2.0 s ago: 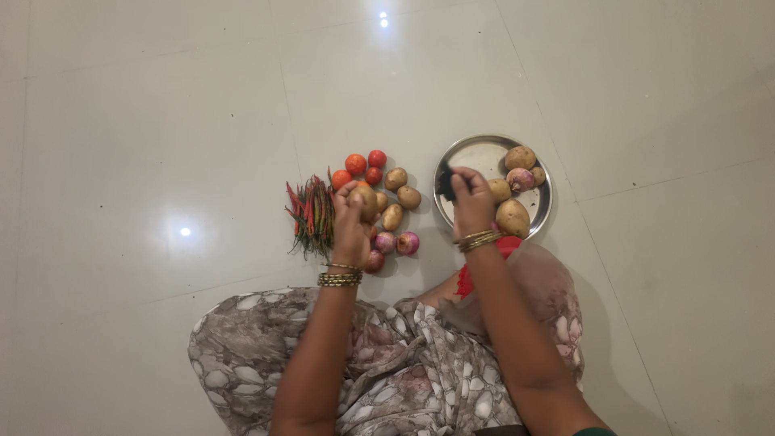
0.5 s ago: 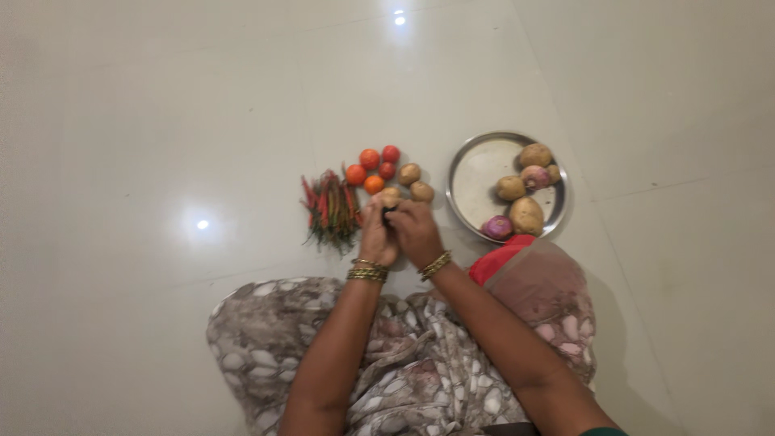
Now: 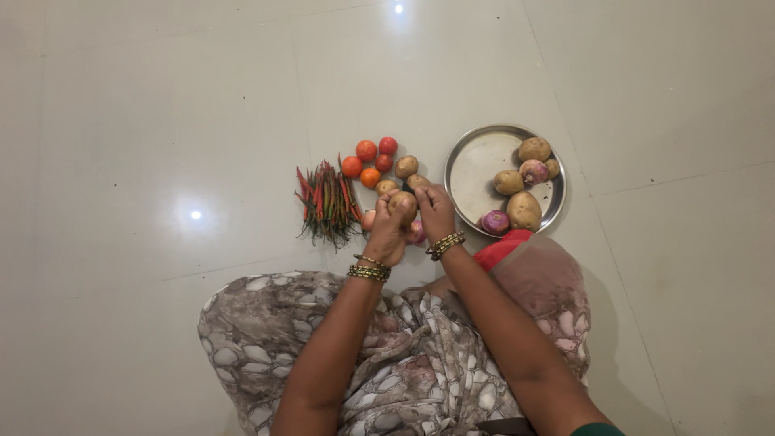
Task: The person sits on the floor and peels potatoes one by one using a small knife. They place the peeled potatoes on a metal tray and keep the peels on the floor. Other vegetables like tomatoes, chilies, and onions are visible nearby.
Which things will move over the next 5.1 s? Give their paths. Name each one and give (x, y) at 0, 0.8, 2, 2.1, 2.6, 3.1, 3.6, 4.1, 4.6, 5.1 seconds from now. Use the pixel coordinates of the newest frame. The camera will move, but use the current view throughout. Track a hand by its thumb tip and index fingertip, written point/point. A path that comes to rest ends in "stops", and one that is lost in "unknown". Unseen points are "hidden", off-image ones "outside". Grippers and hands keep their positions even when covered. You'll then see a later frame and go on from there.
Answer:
round brown potato: (403, 206) (404, 206) (413, 210) (411, 209) (384, 195) (418, 209) (388, 193) (401, 211) (402, 208) (396, 196)
small black scrubbing pad: (408, 189) (408, 187) (415, 190) (412, 190) (384, 210) (421, 189) (389, 206) (407, 192) (408, 191) (396, 206)
left hand: (402, 202)/(397, 193) (398, 197)/(402, 188) (414, 206)/(410, 195) (411, 207)/(406, 196) (370, 194)/(381, 185) (414, 203)/(416, 193) (376, 191)/(388, 186) (389, 201)/(398, 193) (392, 197)/(398, 185) (376, 188)/(394, 180)
right hand: (418, 190)/(417, 191) (418, 188)/(415, 186) (425, 186)/(416, 187) (422, 187)/(417, 186) (389, 222)/(386, 219) (431, 187)/(424, 187) (395, 218)/(391, 205) (414, 200)/(412, 191) (418, 198)/(415, 191) (401, 214)/(398, 207)

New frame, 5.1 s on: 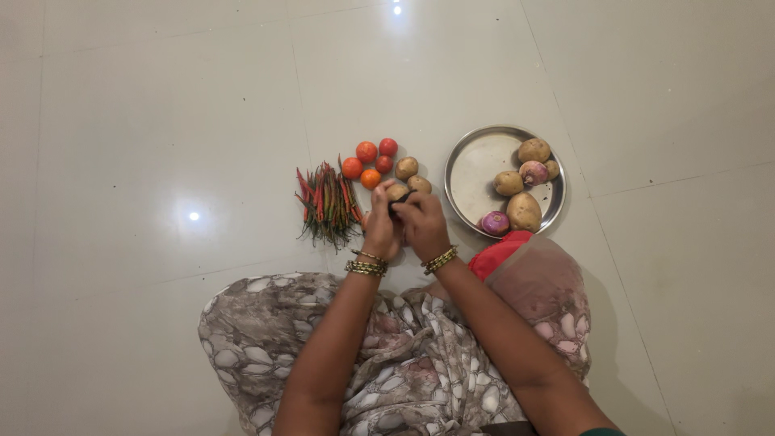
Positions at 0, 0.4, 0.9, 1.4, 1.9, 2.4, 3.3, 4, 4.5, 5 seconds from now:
round brown potato: (396, 195) (416, 207) (389, 193) (409, 209) (388, 199) (393, 201) (400, 205) (387, 190) (400, 210) (402, 206)
small black scrubbing pad: (396, 205) (416, 189) (394, 200) (409, 189) (395, 208) (457, 164) (398, 195) (393, 199) (401, 193) (401, 190)
left hand: (376, 187)/(394, 179) (409, 198)/(411, 192) (374, 189)/(388, 181) (396, 192)/(411, 191) (378, 196)/(389, 190) (378, 192)/(387, 184) (378, 190)/(403, 183) (377, 186)/(389, 184) (392, 195)/(399, 192) (390, 189)/(397, 182)
right hand: (401, 213)/(398, 206) (428, 191)/(417, 193) (397, 214)/(395, 206) (419, 190)/(415, 187) (400, 213)/(401, 208) (466, 165)/(472, 153) (410, 201)/(404, 193) (399, 210)/(396, 204) (411, 199)/(407, 193) (408, 202)/(407, 195)

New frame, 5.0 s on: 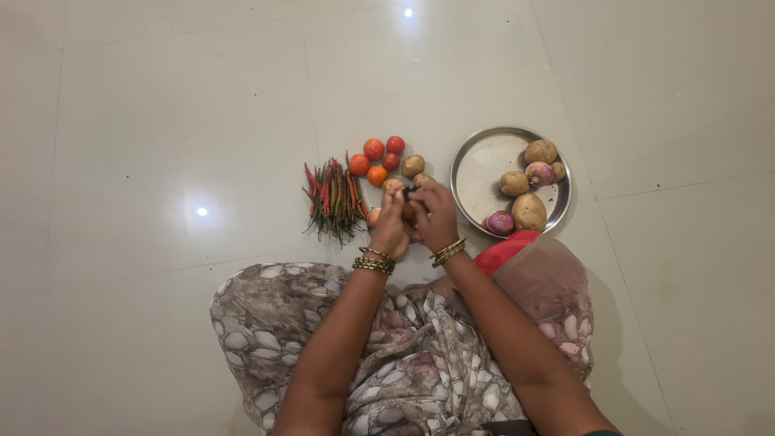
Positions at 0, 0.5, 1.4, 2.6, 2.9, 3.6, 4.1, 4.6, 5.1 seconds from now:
round brown potato: (408, 208) (401, 195) (395, 191) (396, 193) (407, 202) (413, 202) (400, 191) (414, 203) (415, 208)
small black scrubbing pad: (408, 193) (402, 206) (394, 207) (396, 211) (408, 210) (426, 190) (401, 207) (425, 190) (415, 205)
left hand: (397, 192)/(404, 185) (392, 189)/(399, 179) (379, 188)/(391, 179) (382, 189)/(392, 181) (395, 191)/(407, 183) (403, 194)/(410, 183) (389, 191)/(394, 179) (407, 196)/(412, 182) (424, 212)/(418, 190)
right hand: (415, 205)/(414, 198) (409, 208)/(409, 202) (397, 222)/(394, 216) (399, 216)/(396, 211) (414, 203)/(412, 196) (428, 192)/(427, 186) (408, 213)/(404, 206) (429, 193)/(428, 188) (422, 202)/(419, 198)

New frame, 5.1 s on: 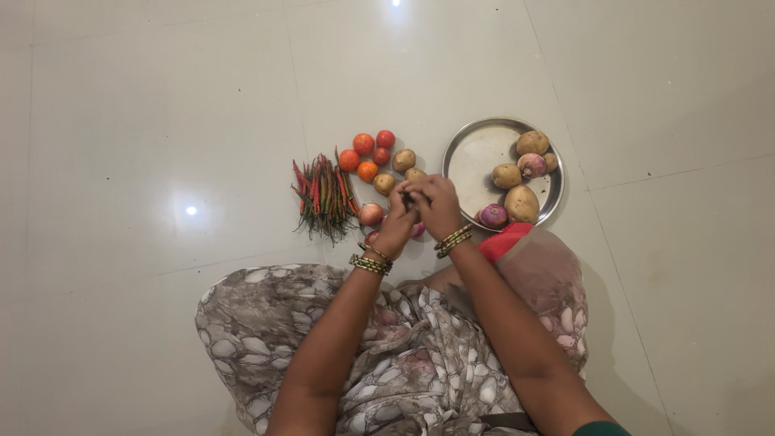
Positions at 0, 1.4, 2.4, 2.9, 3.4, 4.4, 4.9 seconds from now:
round brown potato: (408, 201) (419, 202) (417, 212) (423, 188) (409, 185) hidden hidden
small black scrubbing pad: (408, 197) (426, 183) (422, 191) (428, 177) (412, 174) (430, 180) (399, 172)
yellowish-brown potato: (505, 176) (505, 176) (505, 176) (505, 176) (505, 176) (501, 190) (403, 203)
left hand: (417, 205)/(410, 182) (411, 194)/(418, 183) (415, 204)/(410, 195) (379, 194)/(394, 185) (368, 196)/(382, 190) (432, 187)/(418, 171) (383, 180)/(405, 180)
right hand: (415, 194)/(412, 190) (428, 183)/(425, 177) (428, 187)/(424, 190) (412, 198)/(428, 176) (393, 196)/(415, 166) (478, 192)/(482, 185) (416, 193)/(426, 166)

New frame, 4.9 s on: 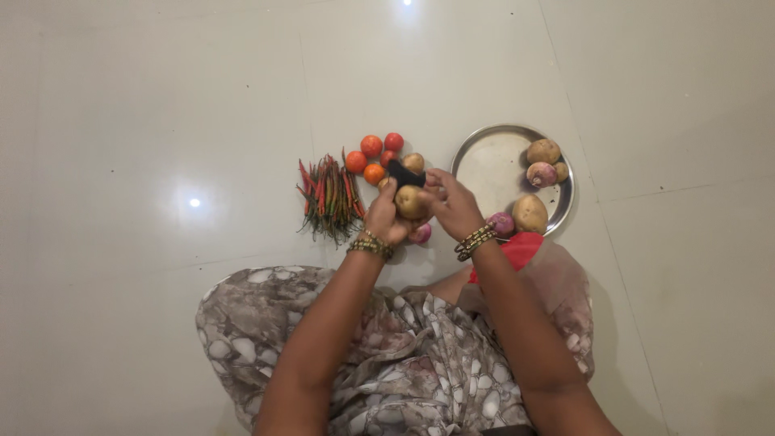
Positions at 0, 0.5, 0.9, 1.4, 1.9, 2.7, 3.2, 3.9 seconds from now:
small black scrubbing pad: (404, 174) (434, 192) (407, 199) (422, 202) (433, 196) (414, 202) (427, 199) (389, 203)
yellowish-brown potato: (411, 202) (411, 215) (417, 218) (423, 221) (420, 213) (414, 210) (410, 208) (393, 192)
left hand: (389, 182)/(410, 182) (400, 195)/(411, 195) (391, 190)/(420, 191) (419, 207)/(424, 199) (417, 205)/(422, 192) (402, 196)/(409, 189) (404, 202)/(406, 191) (373, 188)/(387, 179)
right hand: (421, 196)/(431, 170) (447, 188)/(439, 178) (408, 213)/(408, 195) (433, 189)/(425, 183) (433, 194)/(433, 188) (414, 204)/(415, 194) (424, 197)/(423, 191) (394, 218)/(389, 210)

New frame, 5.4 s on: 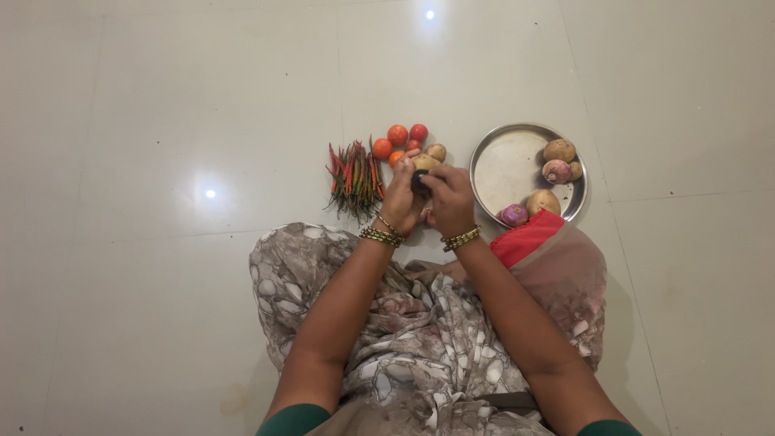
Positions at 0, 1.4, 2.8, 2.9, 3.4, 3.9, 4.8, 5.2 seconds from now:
small black scrubbing pad: (420, 182) (449, 168) (457, 166) (453, 168) (444, 172) (431, 177) (450, 172) (434, 179)
yellowish-brown potato: (425, 167) (434, 184) (445, 185) (440, 184) (434, 184) (429, 190) (439, 192) (428, 192)
left hand: (403, 158)/(418, 149) (425, 171)/(432, 162) (439, 175)/(440, 165) (429, 171)/(436, 164) (423, 170)/(432, 164) (418, 173)/(426, 168) (435, 178)/(439, 171) (420, 174)/(425, 167)
right hand: (432, 186)/(425, 178) (453, 171)/(451, 162) (459, 168)/(455, 162) (454, 171)/(454, 164) (449, 180)/(447, 171) (442, 189)/(434, 178) (454, 177)/(453, 172) (441, 188)/(437, 180)

